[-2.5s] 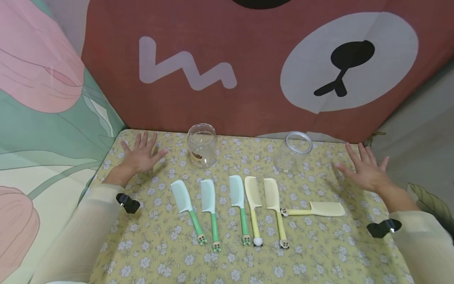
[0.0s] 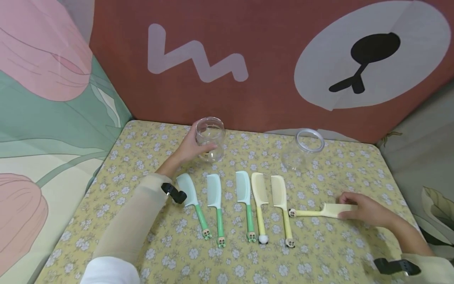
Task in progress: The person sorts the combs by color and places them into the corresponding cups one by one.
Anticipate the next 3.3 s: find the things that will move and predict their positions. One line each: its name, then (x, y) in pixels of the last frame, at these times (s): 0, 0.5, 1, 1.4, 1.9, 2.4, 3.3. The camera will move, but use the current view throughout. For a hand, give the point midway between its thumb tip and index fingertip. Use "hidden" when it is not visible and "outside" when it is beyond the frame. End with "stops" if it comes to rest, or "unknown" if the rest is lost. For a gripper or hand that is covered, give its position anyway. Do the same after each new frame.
yellow comb: (323, 212) (335, 192) (326, 182) (327, 174) (319, 151) (299, 123) (232, 100)
right hand: (342, 211) (357, 178) (340, 161) (341, 150) (337, 121) (321, 90) (246, 68)

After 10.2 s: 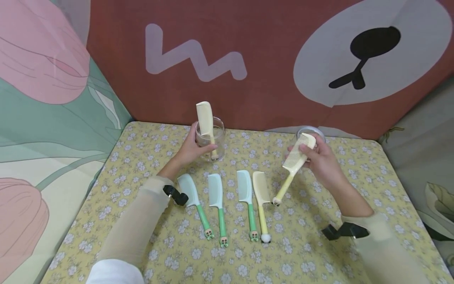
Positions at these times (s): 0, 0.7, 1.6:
yellow comb: (293, 170) (285, 142) (236, 97)
right hand: (301, 138) (294, 114) (246, 68)

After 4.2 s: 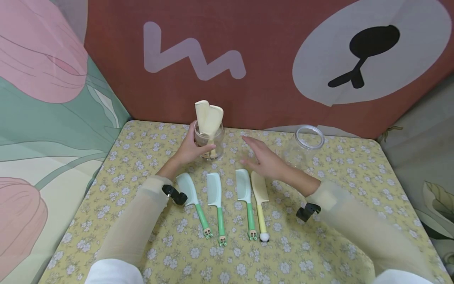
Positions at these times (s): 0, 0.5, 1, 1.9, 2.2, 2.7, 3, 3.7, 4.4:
yellow comb with white end: (260, 203) (260, 203) (260, 202) (263, 202) (264, 202) (267, 202) (268, 194) (267, 184) (272, 136)
right hand: (244, 149) (251, 171) (257, 182) (262, 188) (264, 188) (268, 182) (267, 167) (268, 154) (290, 107)

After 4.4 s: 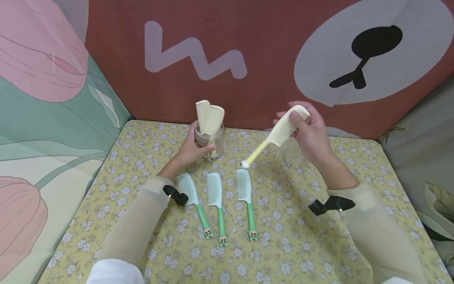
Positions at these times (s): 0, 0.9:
yellow comb with white end: (274, 136) (231, 107)
right hand: (291, 107) (245, 80)

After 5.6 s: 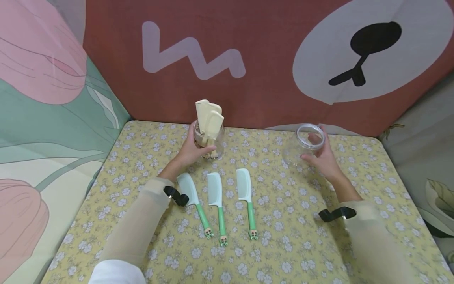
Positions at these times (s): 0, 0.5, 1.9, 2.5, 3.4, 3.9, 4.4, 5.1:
green comb: (196, 204) (196, 204) (196, 204) (196, 204) (194, 203) (191, 193) (193, 184) (212, 174)
left hand: (209, 131) (209, 132) (190, 146) (187, 176) (182, 187) (182, 171) (193, 159) (220, 149)

